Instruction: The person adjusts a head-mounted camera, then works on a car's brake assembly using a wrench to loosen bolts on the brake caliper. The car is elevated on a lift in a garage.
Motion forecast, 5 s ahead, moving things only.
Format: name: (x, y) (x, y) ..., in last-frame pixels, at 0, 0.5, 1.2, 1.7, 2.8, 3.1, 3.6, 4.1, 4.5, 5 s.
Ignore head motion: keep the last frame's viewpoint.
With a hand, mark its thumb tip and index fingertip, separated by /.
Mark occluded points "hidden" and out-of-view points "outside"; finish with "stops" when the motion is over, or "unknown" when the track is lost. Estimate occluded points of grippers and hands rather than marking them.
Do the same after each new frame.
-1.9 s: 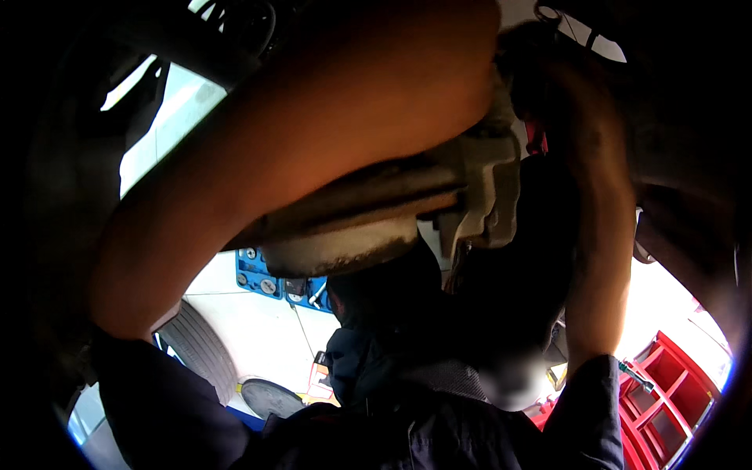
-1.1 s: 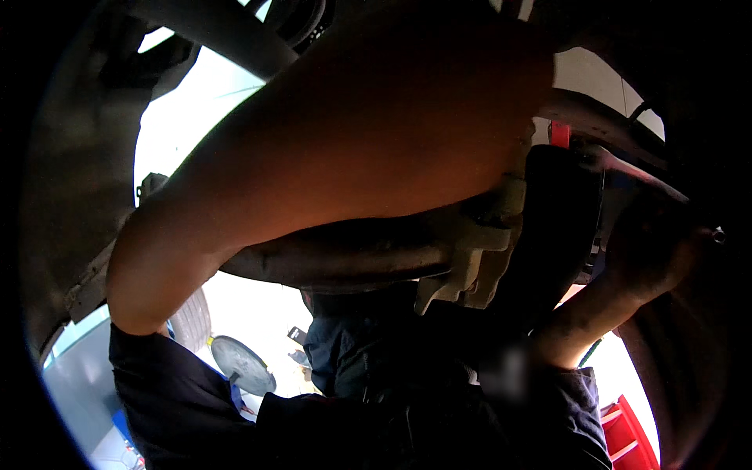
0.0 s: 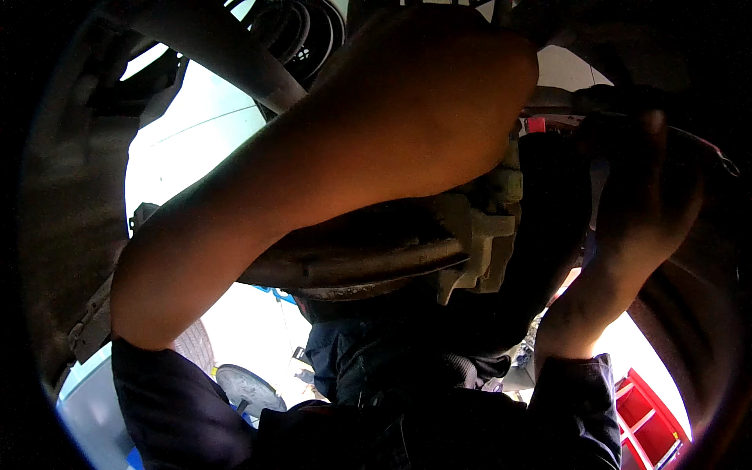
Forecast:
silver box-end wrench: (629, 119) (582, 128) (611, 115) (569, 134) (567, 128) (604, 158) (562, 125) (636, 150) (558, 123) (605, 126)
left hand: (494, 112)/(483, 102) (490, 113)/(478, 107) (467, 103)/(478, 90) (472, 101)/(482, 94) (481, 100)/(489, 94) (482, 109)/(485, 96) (494, 120)/(479, 108) (503, 122)/(487, 106) (499, 113)/(492, 100) (503, 104)/(499, 87)
right hand: (642, 120)/(616, 100) (624, 126)/(599, 113) (609, 105)/(572, 103) (574, 144)/(582, 116) (589, 130)/(579, 121) (574, 143)/(594, 114) (588, 123)/(573, 110) (603, 143)/(588, 122) (577, 127)/(568, 116) (568, 122)/(565, 107)

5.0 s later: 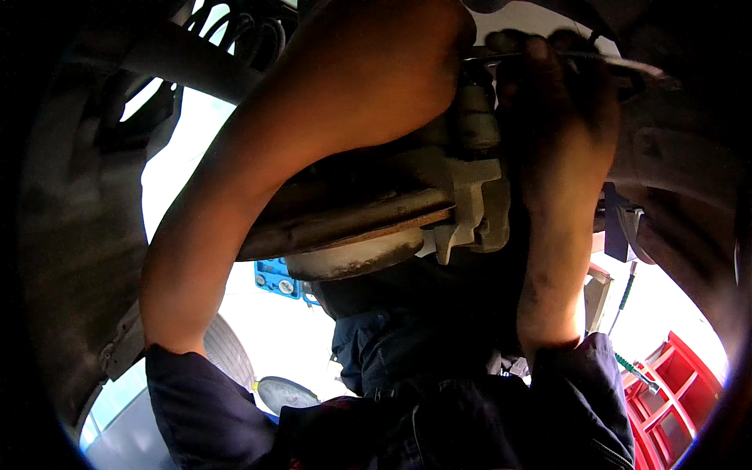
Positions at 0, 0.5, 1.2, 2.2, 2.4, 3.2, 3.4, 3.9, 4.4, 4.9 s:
silver box-end wrench: (570, 54) (570, 58) (527, 66) (513, 38) (519, 35) (561, 59) (570, 66) (596, 88) (578, 95) (604, 76)
left hand: (446, 59)/(444, 46) (444, 55)/(446, 47) (428, 59)/(426, 49) (407, 43)/(405, 38) (415, 43)/(419, 38) (428, 77)/(425, 76) (442, 78)/(435, 79) (451, 63)/(442, 70) (467, 58)/(456, 70) (452, 57)/(457, 64)
right hand: (525, 60)/(520, 46) (557, 75)/(558, 45) (537, 58)/(508, 49) (463, 26)/(449, 21) (476, 30)/(466, 21) (575, 63)/(552, 48) (556, 67)/(537, 60) (544, 79)/(542, 65) (600, 91)/(589, 82) (589, 76)/(561, 51)

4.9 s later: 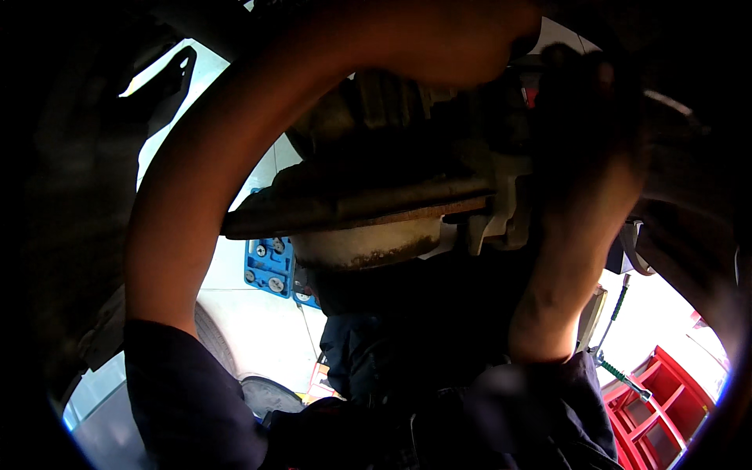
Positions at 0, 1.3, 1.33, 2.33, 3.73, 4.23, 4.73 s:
silver box-end wrench: (617, 82) (618, 77) (619, 69) (561, 90) (548, 82) hidden hidden
left hand: (485, 50)/(486, 59) (477, 48)/(488, 57) (484, 48)/(495, 56) (472, 44)/(478, 62) (475, 38)/(487, 62) (457, 45)/(464, 53) (475, 48)/(482, 52)
right hand: (604, 81)/(579, 58) (556, 75)/(542, 56) (542, 74)/(534, 54) (570, 92)/(549, 72) (551, 78)/(536, 63) (556, 29)/(552, 31) (559, 6)/(572, 11)

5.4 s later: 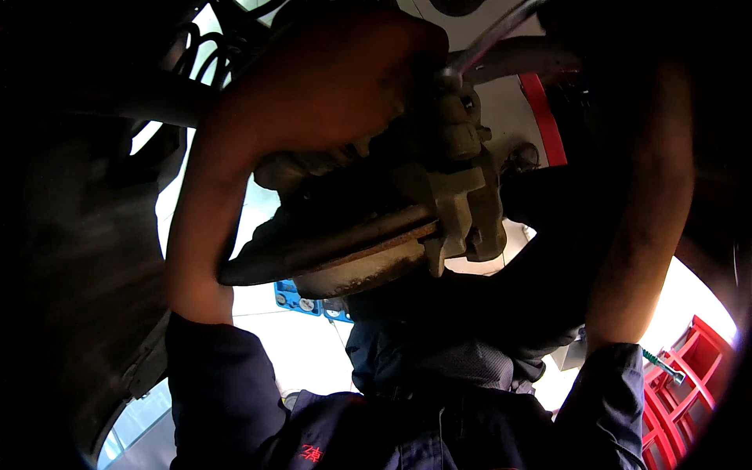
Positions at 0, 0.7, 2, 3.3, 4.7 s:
silver box-end wrench: (517, 16) (518, 42) (513, 61) (513, 69) (517, 72)
left hand: (381, 66)/(418, 53) (395, 62)/(429, 53) (406, 74)/(438, 64) (413, 78)/(432, 65) (420, 82)/(432, 74)
right hand: outside (562, 45)/(531, 28) (529, 67)/(503, 54) (526, 86)/(511, 64) (546, 81)/(523, 62)

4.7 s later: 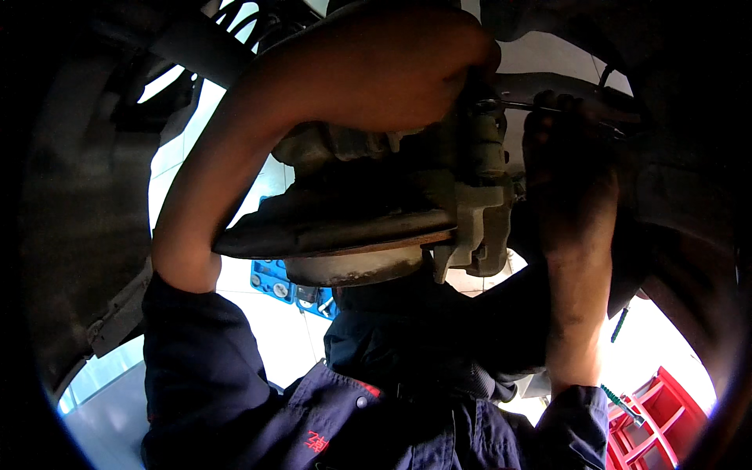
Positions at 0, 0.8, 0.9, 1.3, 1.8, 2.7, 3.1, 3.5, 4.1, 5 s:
silver box-end wrench: (552, 112) (555, 111) (547, 114) (572, 108) (584, 111) (610, 127) (567, 100) (540, 104) (553, 104) (558, 104)
left hand: (459, 100)/(469, 92) (450, 95)/(468, 93) (447, 98)/(465, 95) (443, 98)/(463, 93) (455, 102)/(466, 98) (450, 96)/(448, 90) (450, 97)/(446, 93) (458, 97)/(447, 98) (454, 100)/(448, 97) (450, 97)/(451, 95)
right hand: (578, 128)/(561, 104) (592, 118)/(572, 100) (578, 114)/(560, 106) (571, 123)/(550, 100) (600, 126)/(573, 112) (531, 103)/(504, 95) (604, 102)/(584, 92) (571, 106)/(553, 95) (580, 105)/(557, 91) (582, 106)/(559, 87)

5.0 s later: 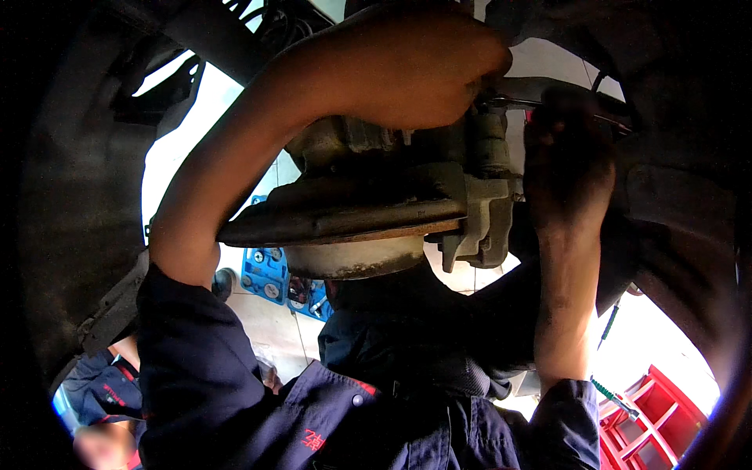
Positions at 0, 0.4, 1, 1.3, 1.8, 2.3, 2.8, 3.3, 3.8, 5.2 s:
silver box-end wrench: (562, 108) (560, 103) (564, 105) (537, 109) (604, 121) (587, 110) (556, 107) (573, 148) (545, 110) (590, 97)
right hand: (583, 111)/(563, 93) (580, 101)/(557, 86) (588, 101)/(569, 94) (550, 108)/(542, 100) (577, 120)/(559, 113) (564, 115)/(543, 106) (576, 105)/(556, 94) (554, 123)/(523, 106) (569, 105)/(553, 98) (576, 110)/(564, 87)

